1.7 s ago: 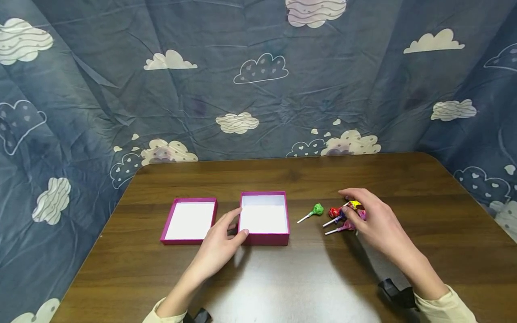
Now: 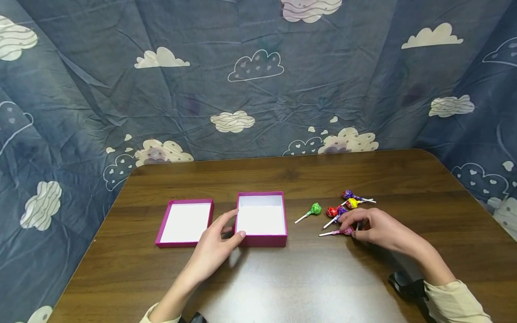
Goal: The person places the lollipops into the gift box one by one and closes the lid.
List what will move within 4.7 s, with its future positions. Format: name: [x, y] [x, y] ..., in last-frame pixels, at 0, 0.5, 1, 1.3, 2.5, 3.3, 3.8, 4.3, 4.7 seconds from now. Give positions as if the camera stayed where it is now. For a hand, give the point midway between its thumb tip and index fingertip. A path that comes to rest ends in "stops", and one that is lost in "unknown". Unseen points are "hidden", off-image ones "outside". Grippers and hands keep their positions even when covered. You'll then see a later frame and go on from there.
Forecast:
pink lollipop: [346, 231] [345, 237] [338, 238] [335, 239] [325, 215] [320, 211] [308, 207] [295, 201] [279, 200]
right hand: [353, 231] [349, 238] [341, 240] [338, 241] [327, 217] [323, 214] [310, 210] [298, 202] [283, 202]

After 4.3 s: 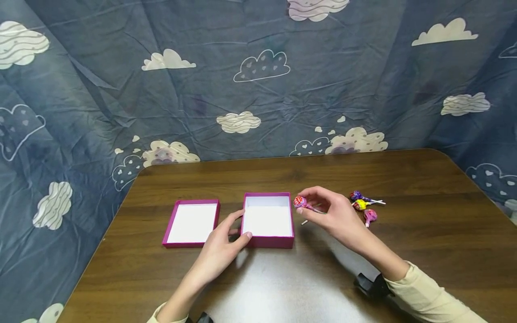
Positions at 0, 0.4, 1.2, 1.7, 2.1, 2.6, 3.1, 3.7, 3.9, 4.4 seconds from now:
pink lollipop: [301, 203] [285, 201] [259, 203] [254, 205] [251, 209] [252, 211] stops
right hand: [305, 204] [289, 203] [265, 205] [261, 207] [258, 208] [260, 207] [261, 208] [271, 200] [276, 199] [302, 199]

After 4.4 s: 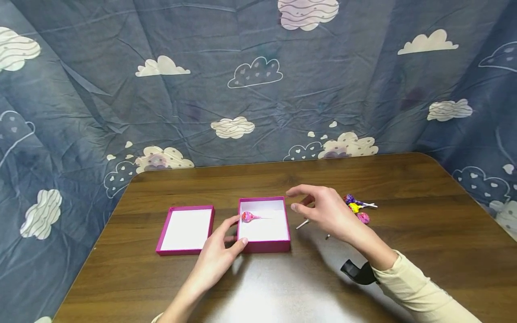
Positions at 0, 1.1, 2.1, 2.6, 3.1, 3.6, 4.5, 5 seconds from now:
green lollipop: [317, 213] [317, 213] [310, 214] [310, 215] [310, 209] [306, 204] [284, 204] [265, 208]
right hand: [296, 202] [326, 211] [314, 214] [315, 215] [314, 210] [310, 204] [289, 204] [270, 209]

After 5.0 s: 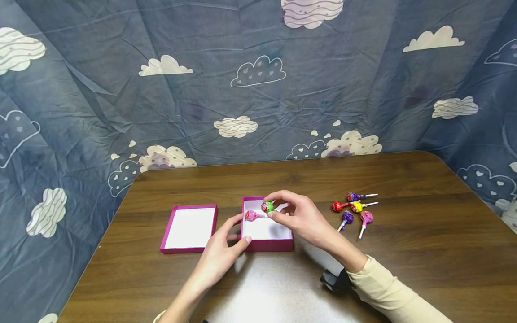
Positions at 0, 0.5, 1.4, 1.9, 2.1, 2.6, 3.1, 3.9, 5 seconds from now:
green lollipop: [268, 207] [257, 215] [251, 222] stops
right hand: [274, 207] [264, 216] [259, 223] [259, 222] [260, 220] [264, 215] [276, 213] [307, 212] [347, 211]

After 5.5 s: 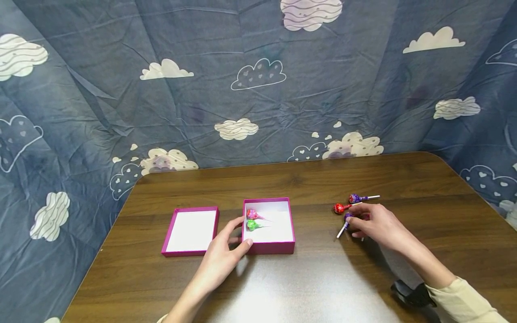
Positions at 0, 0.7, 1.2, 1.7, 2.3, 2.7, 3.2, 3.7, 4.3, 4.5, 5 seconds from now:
purple lollipop: [348, 219] [345, 219] [340, 220] [338, 220] [323, 213] [314, 209] [301, 204] [282, 206] [265, 213] [261, 214] [254, 217]
right hand: [351, 216] [351, 219] [344, 220] [341, 222] [327, 215] [318, 210] [305, 205] [287, 207] [271, 214] [267, 215] [264, 219]

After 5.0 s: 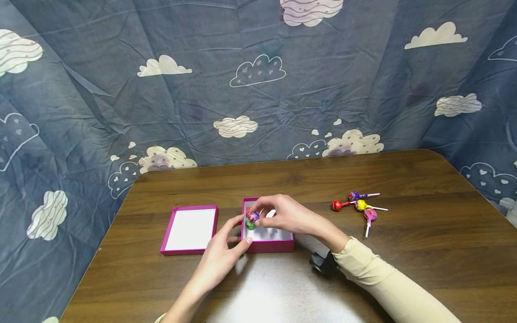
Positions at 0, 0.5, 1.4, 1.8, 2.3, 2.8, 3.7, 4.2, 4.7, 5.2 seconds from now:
purple lollipop: [254, 216] [251, 225] [251, 230] stops
right hand: [263, 218] [261, 226] [260, 228] [258, 215] [269, 211] [294, 211] [350, 216] [373, 214] stops

